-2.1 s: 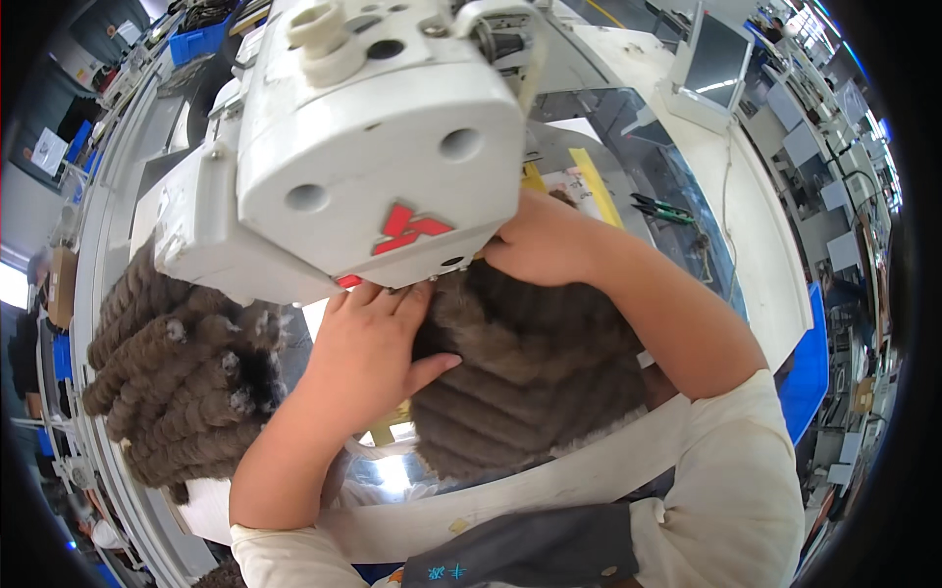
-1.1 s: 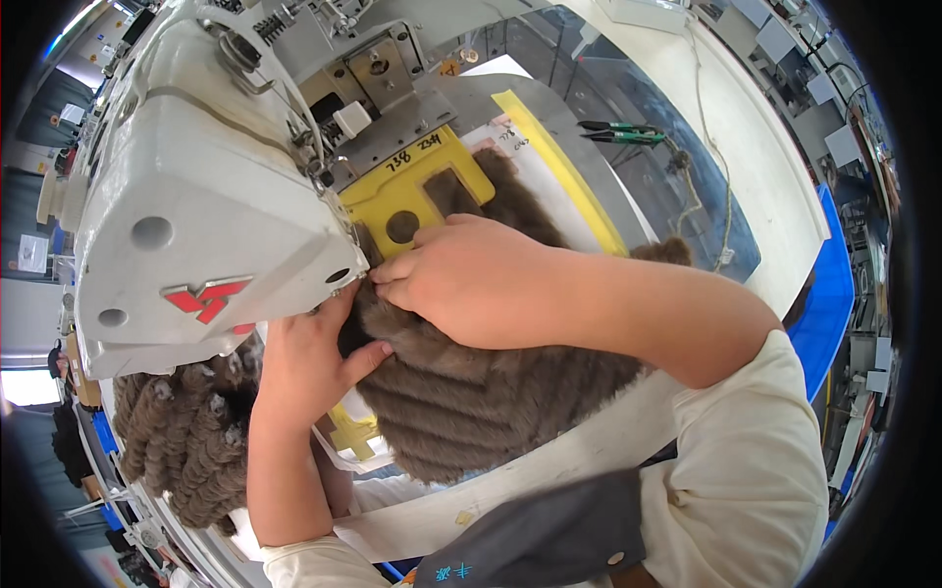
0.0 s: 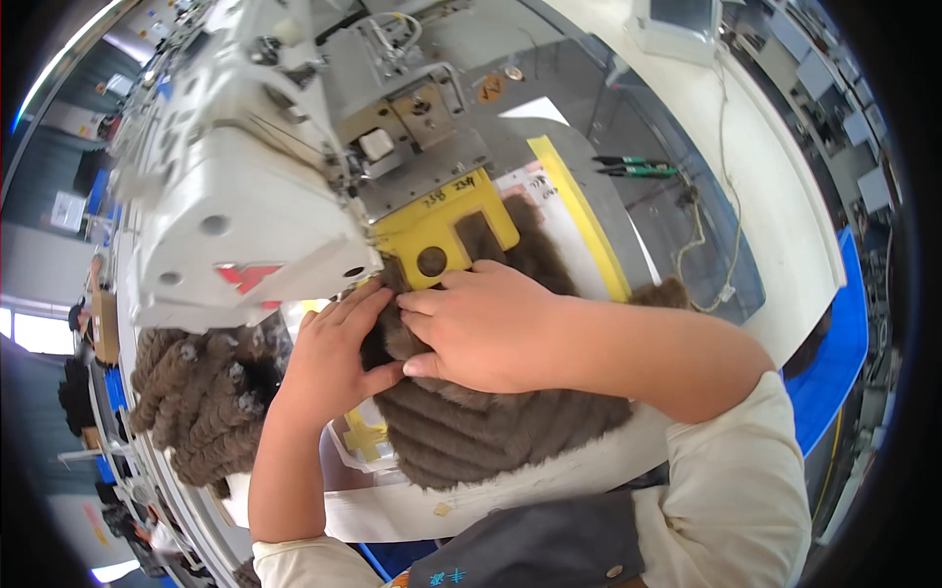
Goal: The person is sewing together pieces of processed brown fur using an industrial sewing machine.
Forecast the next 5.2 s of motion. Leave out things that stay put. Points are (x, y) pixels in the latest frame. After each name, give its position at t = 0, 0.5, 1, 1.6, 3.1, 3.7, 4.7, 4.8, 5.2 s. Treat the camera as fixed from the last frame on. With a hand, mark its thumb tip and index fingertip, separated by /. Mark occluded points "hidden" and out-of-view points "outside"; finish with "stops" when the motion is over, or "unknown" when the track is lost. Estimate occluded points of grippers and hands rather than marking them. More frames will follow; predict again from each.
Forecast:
brown chevron fur panel: (493, 394) (482, 384) (415, 408) stops
twisted brown fur strip: (493, 391) (473, 341) (489, 377) (430, 458) (384, 497) (401, 478) (371, 395) (372, 394) (377, 380)
left hand: (395, 371)/(384, 292) (434, 360)/(396, 292) (484, 383)/(470, 343) (503, 461)/(511, 431) (475, 585)/(443, 586) (509, 586)/(515, 584) (477, 399)/(447, 388) (487, 401)/(459, 385) (463, 357)/(459, 348)
right hand: (432, 363)/(429, 323) (505, 364)/(496, 345) (558, 388)/(545, 372) (598, 506)/(618, 457) (434, 537)/(468, 506) (447, 515)/(485, 506) (516, 382)/(528, 358) (516, 381)/(526, 359) (477, 350)/(465, 321)

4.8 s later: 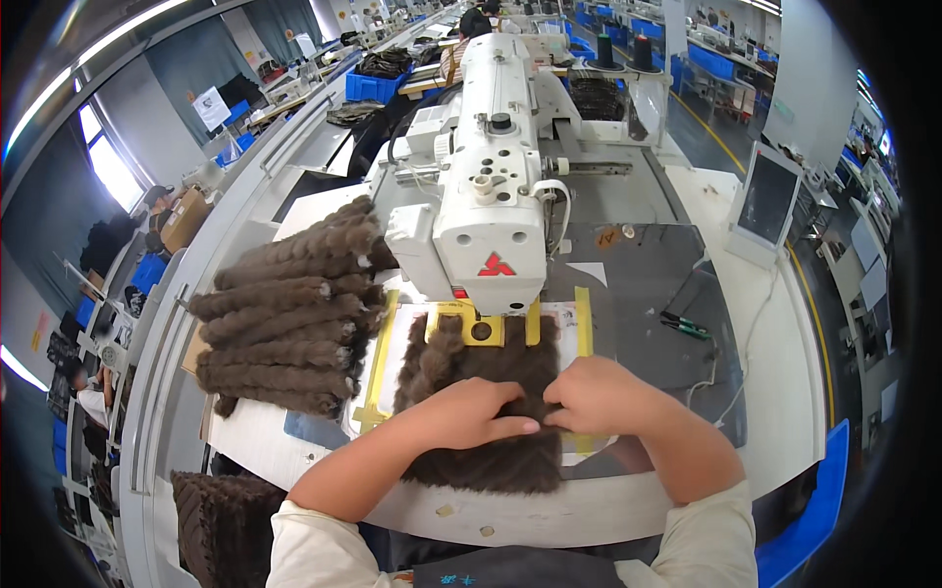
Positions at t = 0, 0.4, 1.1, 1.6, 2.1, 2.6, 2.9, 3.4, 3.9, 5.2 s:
twisted brown fur strip: (456, 390) (469, 380) (458, 378) (455, 382) (461, 379) (477, 407) (477, 421) (473, 427) stops
left hand: (535, 422)/(515, 412) (533, 389)/(530, 385) (506, 399)/(518, 384) (496, 397)/(509, 372) (490, 407)/(511, 387) (509, 394)/(522, 368) (487, 379)/(514, 356) (495, 365)/(507, 350) (496, 367)/(504, 360) (504, 363)/(508, 353)
right hand: (555, 420)/(565, 412) (547, 385)/(545, 367) (525, 400)/(528, 369) (522, 398)/(536, 379) (509, 408)/(519, 373) (551, 348)/(561, 341) (527, 339)/(530, 327) (525, 327)/(538, 319) (528, 329)/(541, 322) (546, 365)/(530, 345)

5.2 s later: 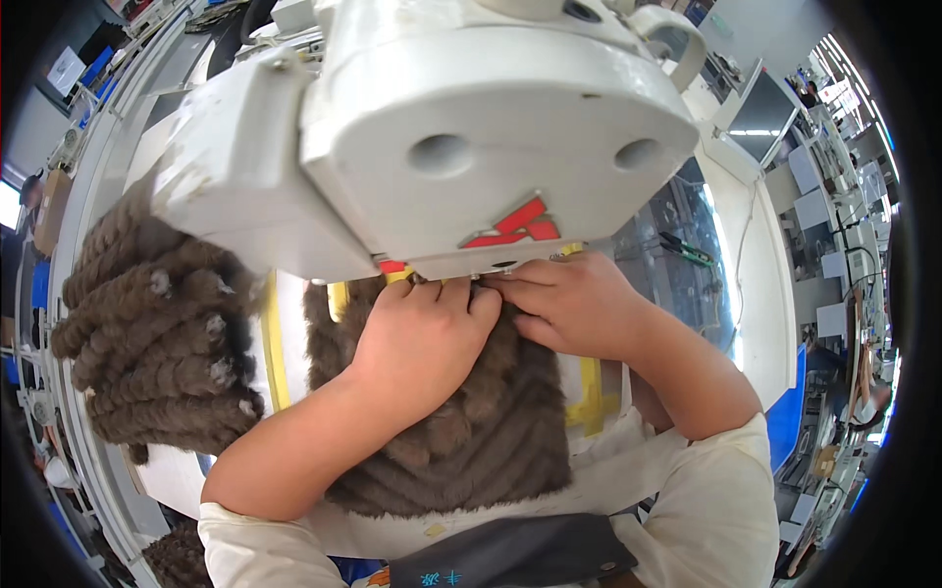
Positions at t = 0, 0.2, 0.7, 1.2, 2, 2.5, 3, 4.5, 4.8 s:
brown chevron fur panel: (445, 404) (452, 403) (458, 404) (483, 391) (456, 399) (442, 391) (443, 382) (435, 387) (436, 395)
twisted brown fur strip: (439, 432) (443, 431) (441, 431) (452, 428) (462, 419) (453, 394) (457, 378) (436, 410) (442, 420)
left hand: (460, 324)/(465, 309) (455, 324)/(460, 311) (448, 325)/(457, 307) (462, 319)/(465, 313) (465, 360)/(486, 309) (477, 360)/(499, 305) (475, 341)/(493, 287) (437, 347)/(451, 309) (436, 356)/(452, 313)
right hand: (520, 317)/(494, 292) (512, 314)/(501, 294) (508, 310)/(501, 299) (515, 305)/(509, 295) (532, 300)/(503, 274) (541, 293)/(520, 265) (540, 264)/(523, 232) (515, 313)/(485, 298) (511, 318)/(485, 307)

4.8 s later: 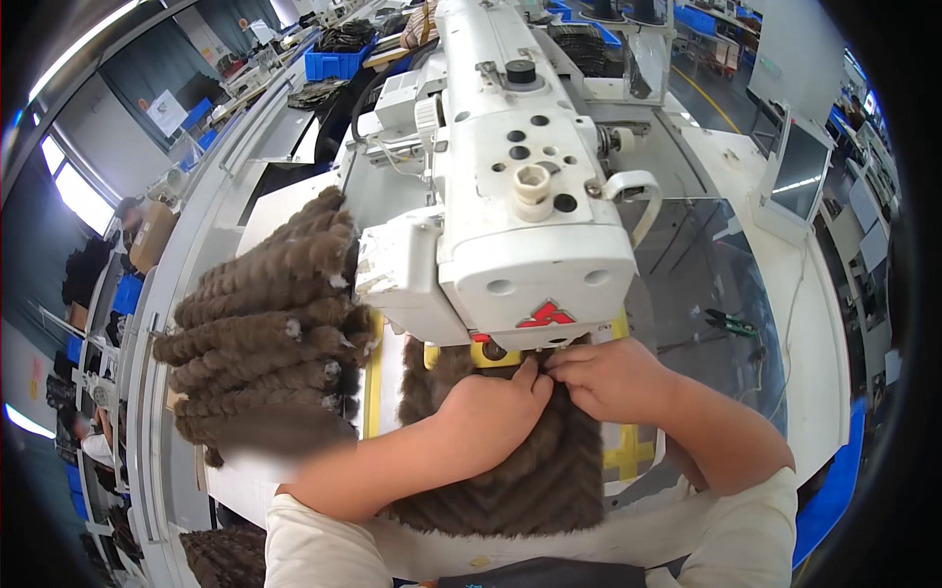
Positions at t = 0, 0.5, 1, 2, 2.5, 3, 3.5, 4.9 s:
brown chevron fur panel: (505, 441) (515, 442) (505, 442) (583, 429) (599, 479) (593, 482) (590, 478) (831, 443)
twisted brown fur strip: (508, 466) (517, 476) (505, 475) (575, 436) (596, 493) (579, 505) (577, 499) (805, 439)
left hand: (510, 414)/(528, 380) (524, 422)/(540, 392) (510, 421)/(535, 385) (584, 468)/(567, 451) (591, 515)/(582, 501) (568, 524)/(575, 514) (566, 522)/(569, 510) (580, 523)/(616, 496)
right hand: (575, 387)/(555, 377) (580, 396)/(569, 389) (577, 396)/(566, 389) (701, 418)/(685, 399) (702, 418)/(686, 397) (708, 441)/(732, 362) (704, 446)/(721, 377) unknown

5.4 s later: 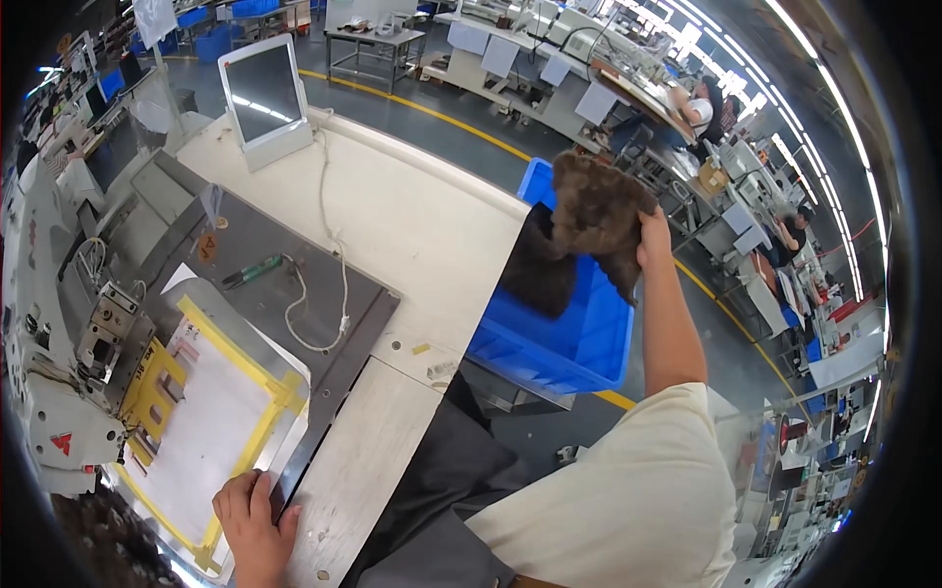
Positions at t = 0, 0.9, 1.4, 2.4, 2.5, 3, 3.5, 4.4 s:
brown chevron fur panel: (601, 218) (544, 260) hidden hidden hidden hidden hidden hidden
right hand: (634, 210)/(633, 190) (564, 265)/(563, 269) (450, 170)/(444, 164) (284, 390)/(286, 389) (280, 399)/(282, 398) (285, 404)/(284, 399) (280, 404)/(276, 400) (242, 548)/(211, 509)

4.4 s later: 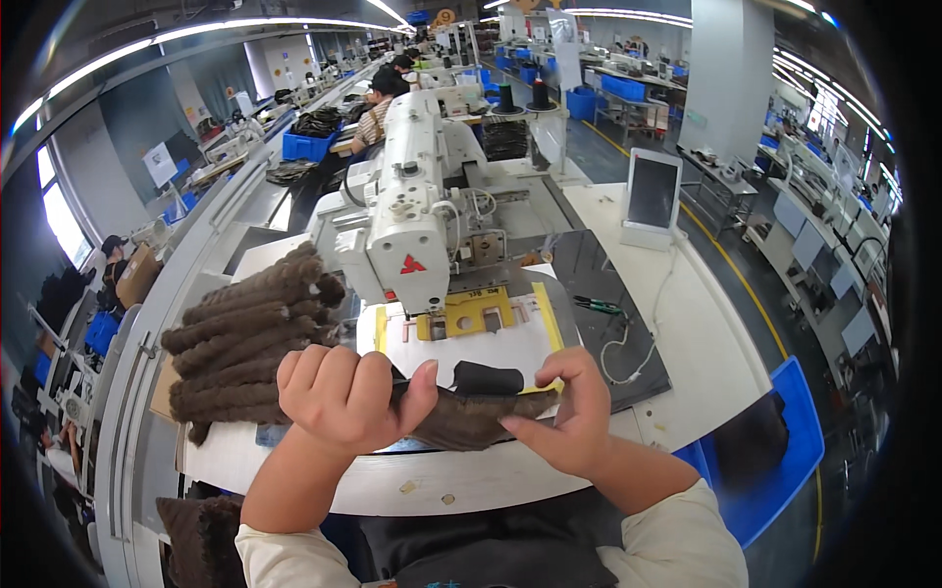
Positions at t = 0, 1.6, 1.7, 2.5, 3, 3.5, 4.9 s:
brown fur panel with black straps: (464, 415) (485, 456) (485, 456) (486, 423) (485, 418) (498, 427) (480, 410)
left hand: (427, 359)/(364, 397) (439, 375)/(441, 345) (437, 370)/(437, 342) (408, 323)/(401, 311) (414, 376)/(407, 361) (452, 394)/(448, 362) (418, 371)/(419, 357)
right hand: (505, 415)/(540, 377) (500, 355)/(502, 354) (504, 348)/(507, 349) (520, 304)/(533, 310) (543, 356)/(550, 343) (555, 389)/(557, 370) (534, 368)/(534, 350)

